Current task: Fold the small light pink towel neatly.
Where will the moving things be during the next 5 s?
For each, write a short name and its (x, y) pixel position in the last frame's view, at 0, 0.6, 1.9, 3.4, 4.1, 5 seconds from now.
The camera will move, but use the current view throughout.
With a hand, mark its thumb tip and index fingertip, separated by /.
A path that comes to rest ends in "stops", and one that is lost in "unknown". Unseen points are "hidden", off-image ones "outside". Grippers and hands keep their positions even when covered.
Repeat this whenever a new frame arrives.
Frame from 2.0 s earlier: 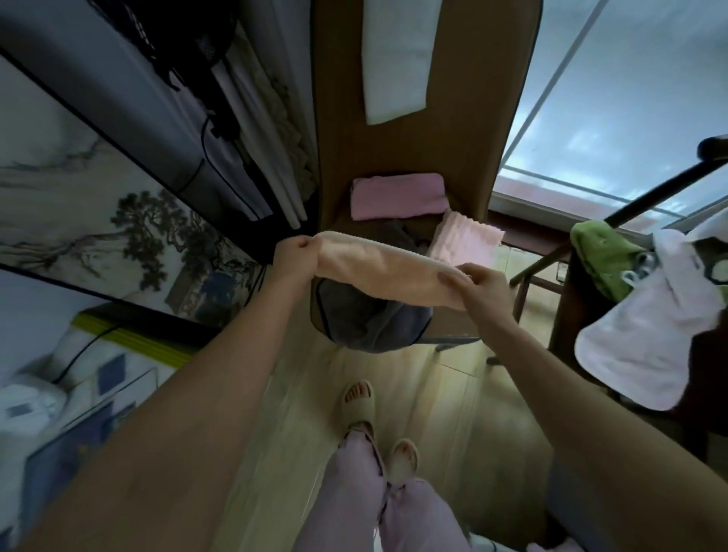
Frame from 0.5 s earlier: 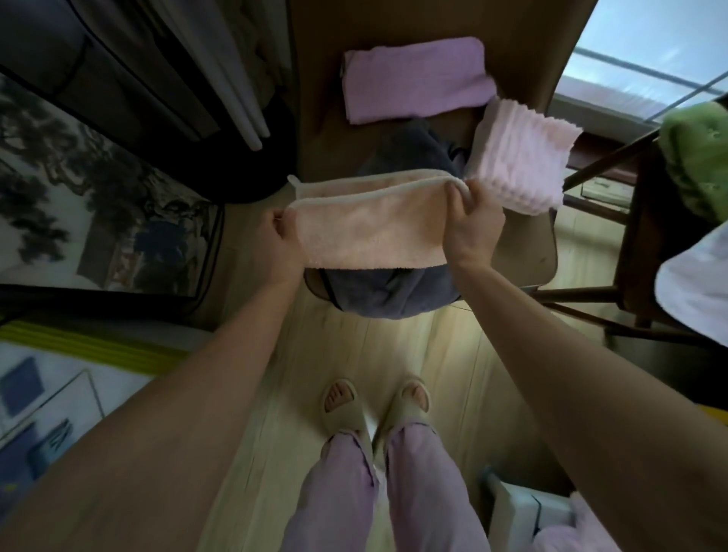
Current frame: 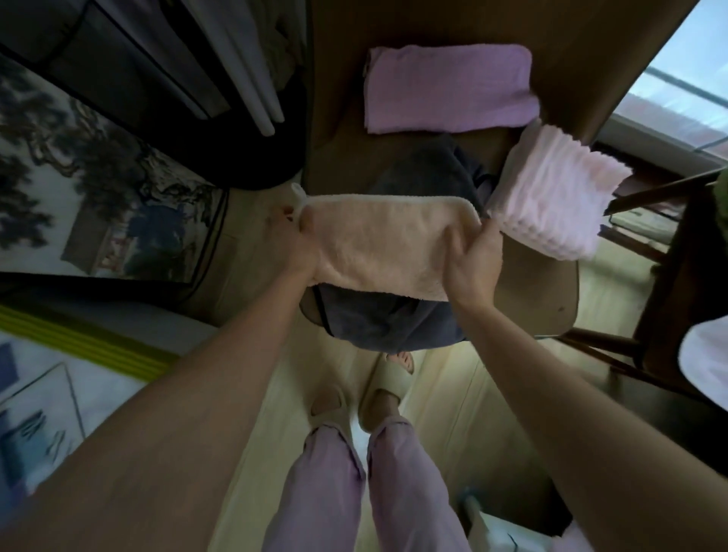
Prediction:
small light peach-pink towel: (384, 245) (394, 245) (386, 219) (450, 191) (434, 199) (423, 167)
left hand: (302, 205)/(292, 212) (302, 224)/(306, 249) (307, 190)/(316, 218) (460, 207)/(481, 207) (413, 176)/(410, 187) (376, 176)/(402, 148)
right hand: (456, 225)/(469, 222) (478, 220)/(462, 230) (383, 227)/(399, 178) (483, 191)/(469, 212) (469, 153)/(471, 177) (470, 153)/(464, 172)

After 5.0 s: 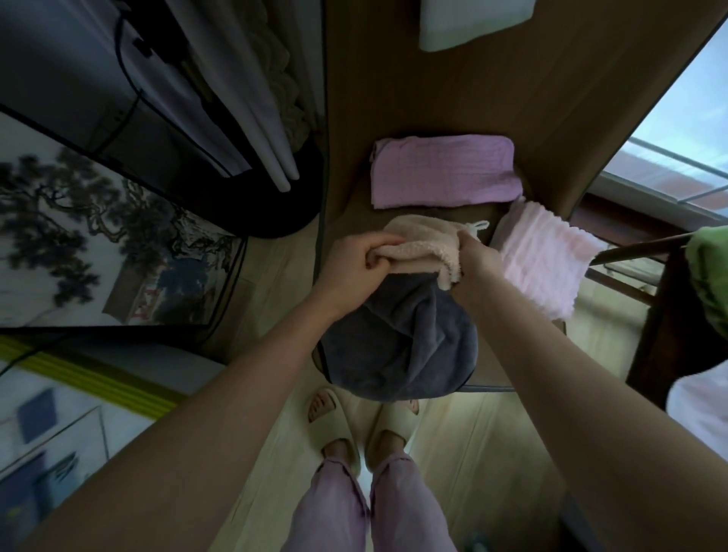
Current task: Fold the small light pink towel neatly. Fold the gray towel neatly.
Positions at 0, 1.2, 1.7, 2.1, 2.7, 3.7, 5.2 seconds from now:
small light peach-pink towel: (421, 245) (438, 251) (398, 251) (401, 244) (437, 388) stops
gray towel with black trim and lilac back: (398, 330) (370, 324) (323, 318) (318, 324) (255, 337) hidden hidden
left hand: (380, 258)/(402, 235) (352, 260)/(335, 259) (306, 262)/(286, 263) (308, 274)/(286, 273) (225, 156)/(272, 139) unknown
right hand: (461, 233)/(457, 244) (463, 214)/(455, 215) (421, 243)/(446, 214) (367, 278)/(374, 239) (402, 280)/(380, 243) unknown

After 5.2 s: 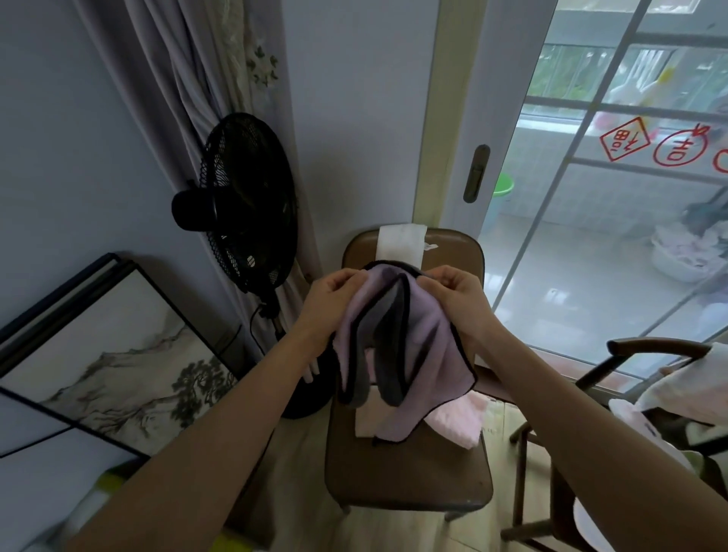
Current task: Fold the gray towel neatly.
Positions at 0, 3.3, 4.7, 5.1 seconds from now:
gray towel with black trim and lilac back: (400, 347) (382, 412) (378, 420) (389, 416)
left hand: (366, 271)/(377, 280) (362, 453)/(360, 459) (348, 418)/(355, 420) (334, 404)/(338, 403)
right hand: (419, 280)/(417, 286) (397, 427)/(393, 431) (403, 449)/(402, 448) (455, 422)/(449, 415)

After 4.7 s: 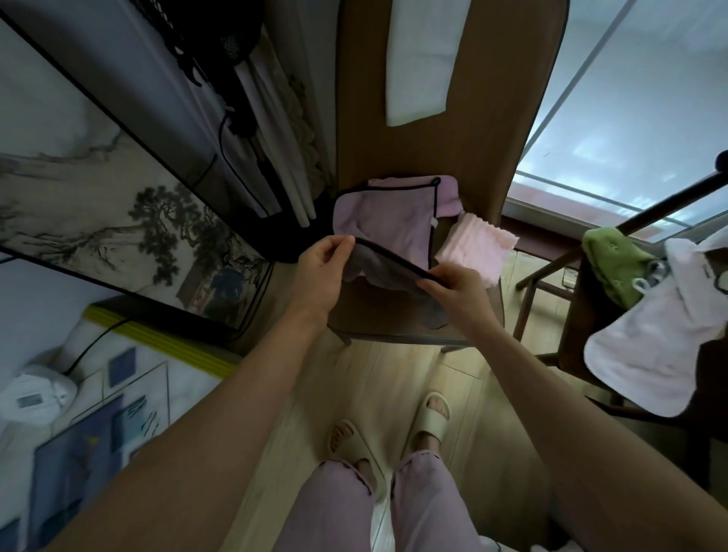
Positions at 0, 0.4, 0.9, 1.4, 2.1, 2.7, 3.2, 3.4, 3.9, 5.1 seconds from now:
gray towel with black trim and lilac back: (389, 245) (406, 238) (393, 259) (390, 245) (388, 244) (386, 240) (385, 244) (383, 245) (393, 234) (412, 188)
left hand: (348, 240)/(357, 242) (327, 219)/(333, 219) (335, 290)/(336, 293) (321, 240)/(328, 240) (330, 207)/(332, 205) (332, 235)/(321, 241) (336, 287)/(329, 292) (336, 286)/(334, 294) (321, 248)/(314, 243) (316, 191)/(316, 185)
right hand: (419, 280)/(417, 280) (497, 247)/(490, 238) (480, 287)/(466, 281) (453, 219)/(446, 216) (425, 187)/(422, 187) (432, 208)/(438, 204) (438, 283)/(441, 275) (427, 275)/(429, 274) (460, 237)/(467, 233) (498, 172)/(497, 166)

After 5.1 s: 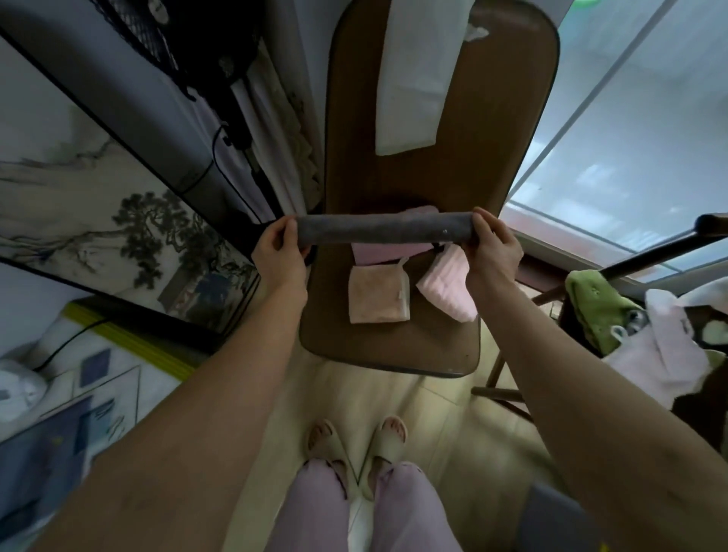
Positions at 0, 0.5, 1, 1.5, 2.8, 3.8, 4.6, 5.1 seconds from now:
gray towel with black trim and lilac back: (384, 228) (385, 313) (382, 303) (377, 302) (384, 293) (337, 299) (349, 300) (345, 294)
left hand: (288, 223)/(290, 216) (315, 333)/(317, 331) (332, 340)/(327, 326) (317, 291)/(313, 294) (393, 301)/(378, 277) (299, 291)/(322, 292) (325, 274)/(323, 285) (324, 263)/(327, 270)
right hand: (470, 220)/(470, 214) (451, 329)/(457, 319) (438, 305)/(435, 295) (428, 268)/(428, 265) (414, 265)/(422, 258) (329, 287)/(334, 273) (356, 277)/(361, 260) (354, 268)/(358, 269)

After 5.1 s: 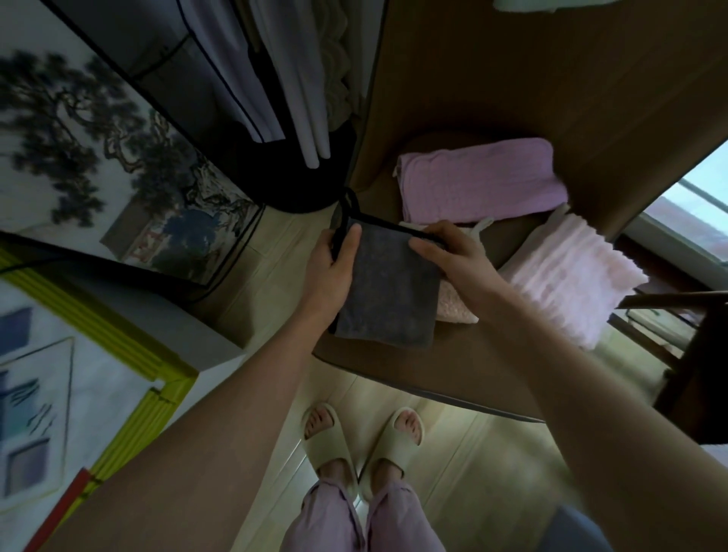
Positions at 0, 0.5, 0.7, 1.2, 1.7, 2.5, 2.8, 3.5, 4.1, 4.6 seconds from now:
gray towel with black trim and lilac back: (387, 282) (401, 277) (404, 273) (405, 257) (410, 252) (399, 275) (418, 270) (521, 309) (424, 268) (426, 264)
left hand: (357, 226)/(359, 237) (367, 220)/(361, 232) (375, 230)/(365, 233) (364, 229)/(363, 240) (367, 246)/(363, 242) (369, 248)/(353, 248) (395, 230)/(383, 217) (494, 255)/(479, 274) (388, 229)/(372, 232) (390, 237)/(373, 234)
right hand: (410, 241)/(413, 242) (429, 225)/(442, 231) (433, 227)/(455, 229) (418, 301)/(436, 242) (454, 306)/(423, 279) (411, 274)/(423, 237) (435, 263)/(473, 225) (563, 304)/(559, 299) (466, 263)/(476, 254) (446, 271)/(484, 244)

